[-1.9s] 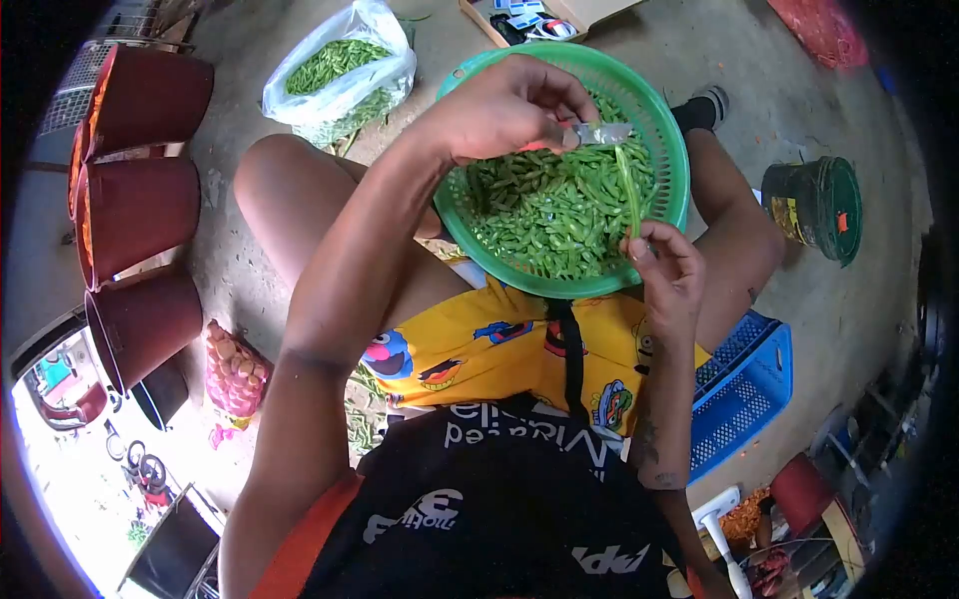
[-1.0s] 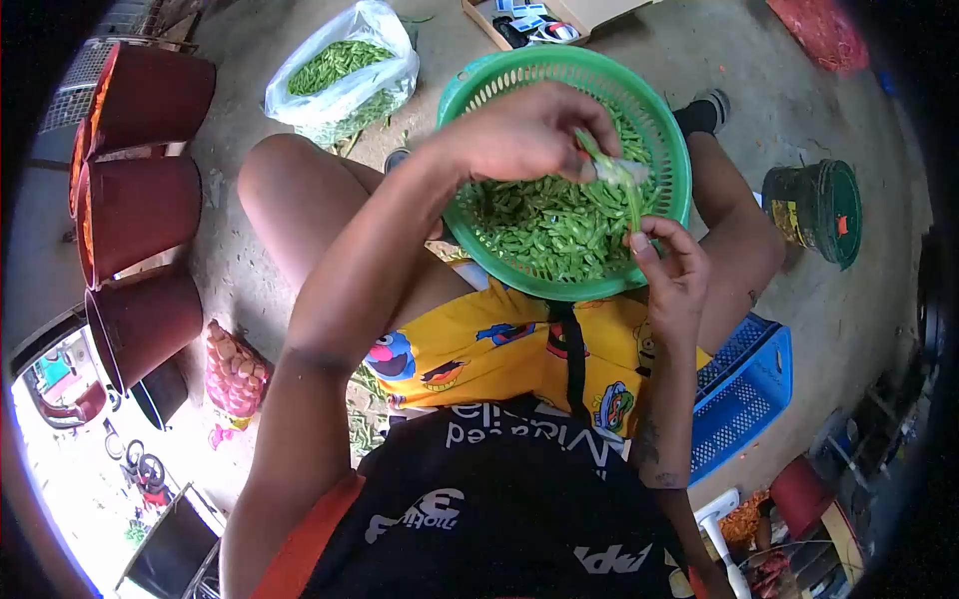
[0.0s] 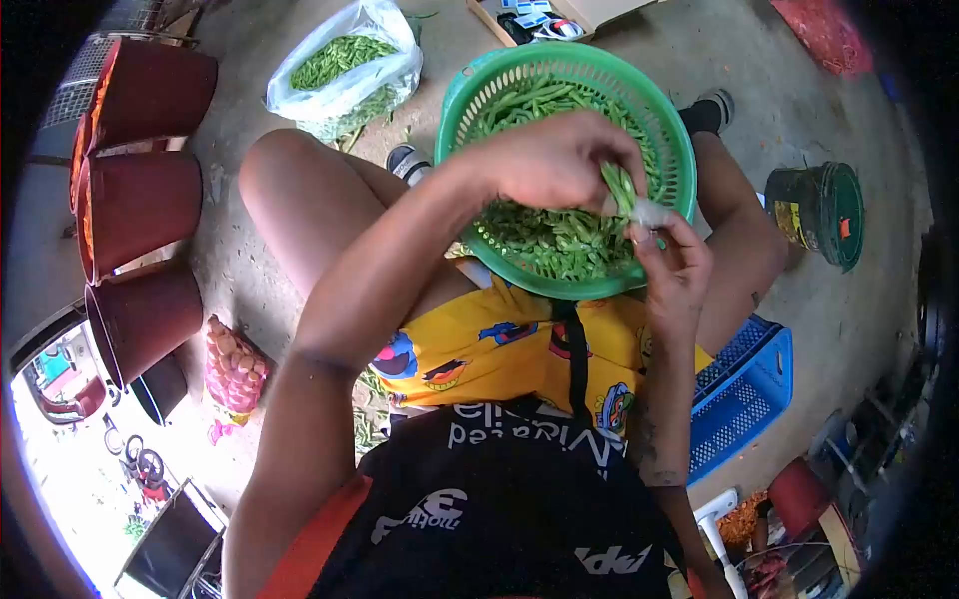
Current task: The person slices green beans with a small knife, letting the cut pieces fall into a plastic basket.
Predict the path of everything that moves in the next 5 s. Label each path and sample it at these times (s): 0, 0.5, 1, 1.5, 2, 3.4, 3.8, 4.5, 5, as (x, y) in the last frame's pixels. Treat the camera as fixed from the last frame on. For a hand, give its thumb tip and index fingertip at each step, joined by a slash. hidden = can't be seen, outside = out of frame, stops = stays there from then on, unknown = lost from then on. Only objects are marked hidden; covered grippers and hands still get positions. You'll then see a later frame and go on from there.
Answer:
small knife with red handle: (623, 210) (624, 202) (622, 201) (615, 185) (618, 185) (557, 81) (598, 155) (612, 182) (612, 178)
green bean: hidden hidden hidden hidden hidden (620, 107) (624, 185) (625, 194) (634, 206)
left hand: (606, 211)/(634, 194) (605, 207)/(632, 189) (606, 207)/(632, 189) (594, 197)/(623, 177) (598, 196)/(622, 173) (553, 87)/(562, 63) (584, 162)/(612, 146) (602, 186)/(625, 169) (597, 187)/(618, 162)
right hand: (637, 231)/(640, 210) (632, 232)/(628, 216) (636, 227)/(632, 211) (634, 231)/(631, 215) (635, 225)/(634, 206) (621, 133)/(617, 122) (631, 211)/(625, 192) (643, 237)/(642, 217) (642, 233)/(641, 216)

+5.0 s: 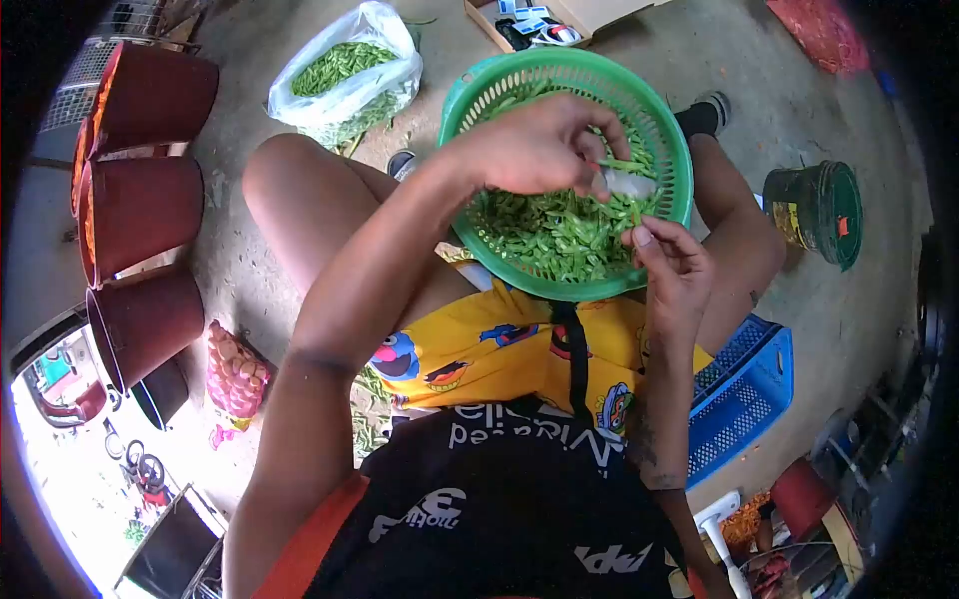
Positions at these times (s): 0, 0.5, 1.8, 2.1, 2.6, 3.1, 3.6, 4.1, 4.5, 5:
small knife with red handle: (608, 180) (617, 201) (607, 176) (616, 201) (613, 200) (553, 106) (541, 68) (552, 78) (602, 160) (601, 179)
green bean: (631, 207) (624, 197) (623, 210) (621, 188) (620, 193) hidden hidden hidden hidden hidden
green bean: hidden hidden hidden hidden hidden hidden hidden (596, 134) (613, 165) (613, 191)
left hand: (593, 188)/(614, 163) (603, 203)/(626, 188) (591, 182)/(620, 166) (596, 204)/(630, 191) (592, 204)/(624, 195) (546, 107)/(557, 64) (532, 76)/(543, 51) (541, 85)/(548, 72) (587, 160)/(611, 143) (582, 185)/(609, 170)
right hand: (639, 233)/(638, 216) (639, 233)/(631, 223) (638, 233)/(633, 222) (639, 216)/(622, 205) (641, 220)/(626, 212) (617, 167)/(619, 153) (483, 165)/(495, 154) (592, 162)/(603, 151) (621, 177)/(632, 156) (619, 236)/(622, 220)

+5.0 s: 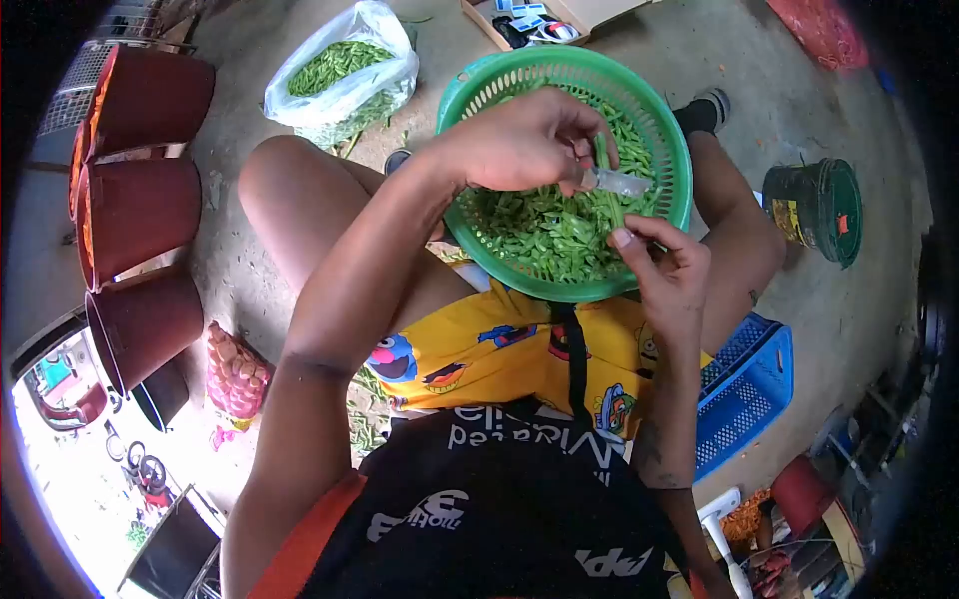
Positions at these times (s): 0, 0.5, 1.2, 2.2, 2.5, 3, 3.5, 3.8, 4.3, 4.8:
small knife with red handle: (599, 180) (616, 203) (603, 177) (618, 205) (620, 211) (614, 195) (620, 198) (609, 178) (612, 163) (600, 157)
green bean: (611, 192) (627, 208) (635, 216) (630, 212) (632, 200) (632, 200) (632, 206) (638, 210) (646, 211) hidden
left hand: (581, 185)/(608, 170) (597, 201)/(625, 188) (584, 176)/(612, 161) (607, 213)/(631, 196) (605, 211)/(624, 195) (601, 197)/(625, 183) (610, 203)/(631, 196) (602, 185)/(628, 163) (607, 173)/(621, 155) (595, 175)/(587, 156)
right hand: (618, 237)/(621, 220) (634, 250)/(635, 234) (638, 249)/(640, 237) (636, 238)/(634, 230) (637, 237)/(635, 228) (640, 236)/(638, 228) (638, 232)/(636, 223) (641, 230)/(641, 220) (643, 232)/(645, 219) (649, 207)/(655, 195)

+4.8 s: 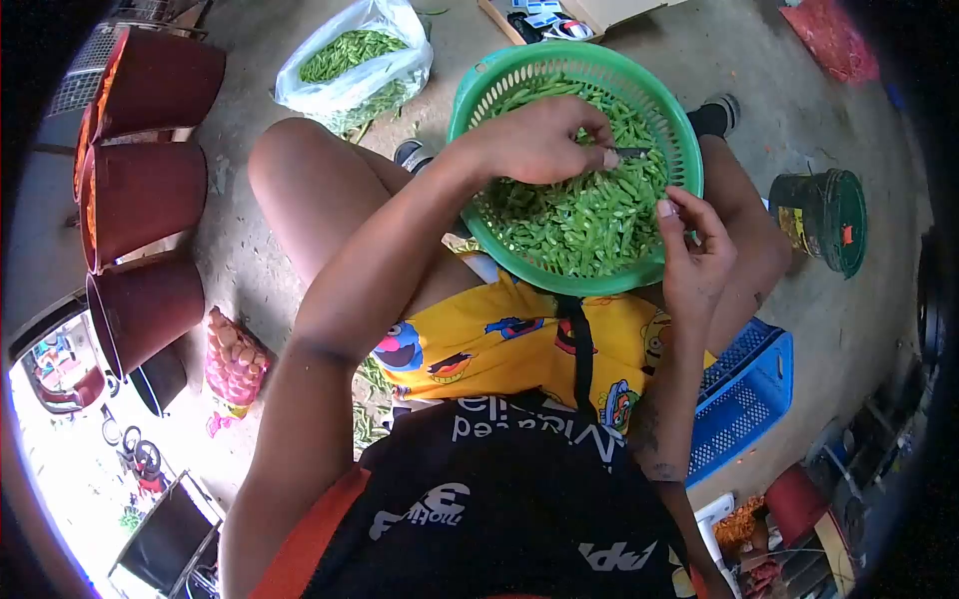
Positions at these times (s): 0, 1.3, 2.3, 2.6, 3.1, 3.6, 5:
small knife with red handle: (616, 153) outside (573, 81) (616, 140) (640, 181) (638, 171) (625, 158)
green bean: hidden hidden (631, 169) (669, 173) (658, 194) (660, 196) (651, 192)
left hand: (611, 169)/(603, 151) (540, 15)/(534, 46) (566, 91)/(571, 76) (607, 148)/(621, 128) (631, 185)/(645, 167) (624, 178)/(643, 163) (609, 167)/(630, 149)
right hand: (663, 204)/(669, 193) (601, 144)/(587, 133) (658, 182)/(661, 166) (683, 209)/(686, 186) (668, 250)/(672, 228) (669, 252)/(676, 231) (655, 235)/(661, 215)

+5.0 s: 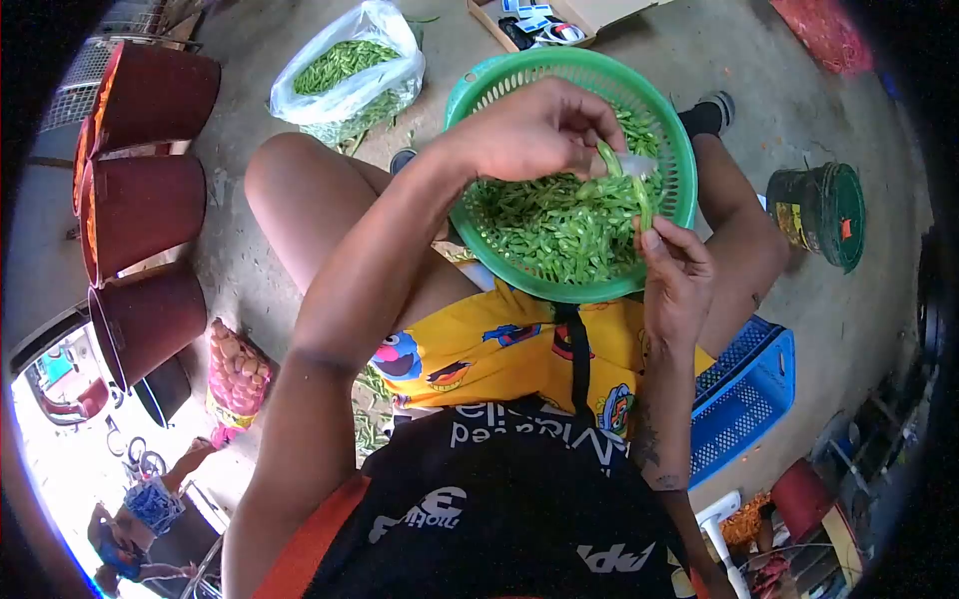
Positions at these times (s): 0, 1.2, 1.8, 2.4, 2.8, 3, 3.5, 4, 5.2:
small knife with red handle: (614, 165) (613, 174) (623, 211) (619, 194) (625, 197) (589, 167) (560, 105) (540, 85) (631, 178)
left hand: (598, 175)/(619, 156) (597, 185)/(620, 171) (605, 214)/(628, 197) (602, 195)/(623, 179) (616, 209)/(632, 190) (577, 166)/(598, 142) (576, 100)/(588, 84) (553, 71)/(559, 54) (620, 181)/(634, 162)
right hand: (647, 240)/(653, 220) (642, 236)/(642, 219) (634, 229)/(634, 211) (639, 232)/(637, 219) (639, 235)/(638, 224) (644, 223)/(650, 213) (549, 169)/(541, 158) (501, 169)/(477, 142) (646, 232)/(646, 211)

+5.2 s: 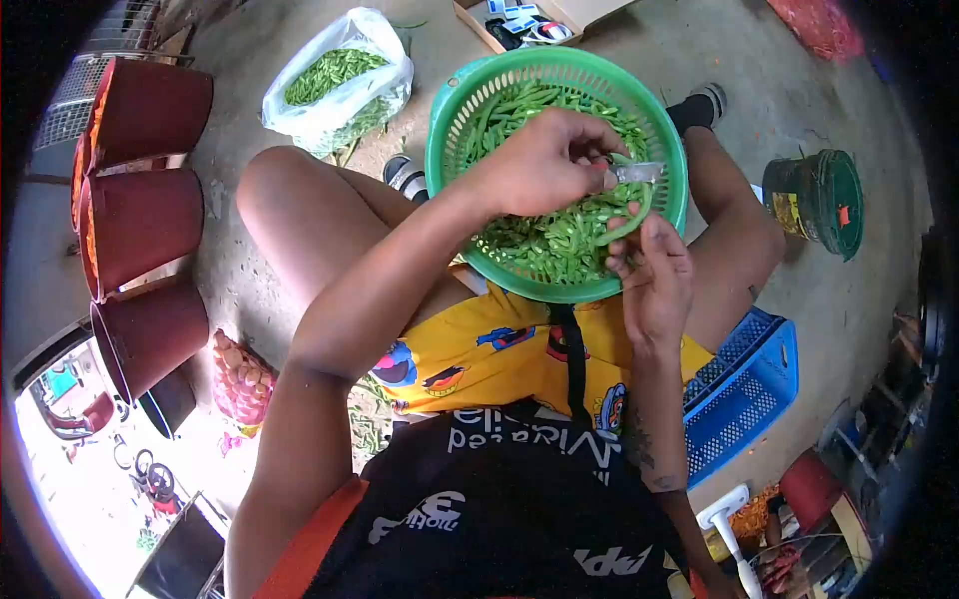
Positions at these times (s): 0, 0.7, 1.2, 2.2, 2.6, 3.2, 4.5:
small knife with red handle: (617, 175) (614, 186) (621, 211) (613, 210) (611, 218) (583, 174) (573, 159)
green bean: (641, 211) (632, 225) (622, 235) (611, 234) (611, 235) (622, 231) (637, 223)
left hand: (606, 179)/(620, 159) (596, 193)/(622, 177) (610, 218)/(638, 198) (593, 213)/(622, 200) (594, 227)/(624, 211) (569, 195)/(604, 174) (575, 176)/(600, 152)
right hand: (634, 230)/(634, 208) (628, 237)/(624, 219) (627, 241)/(625, 224) (623, 241)/(622, 222) (619, 239)/(617, 220) (620, 240)/(619, 223) (618, 252)/(617, 233)

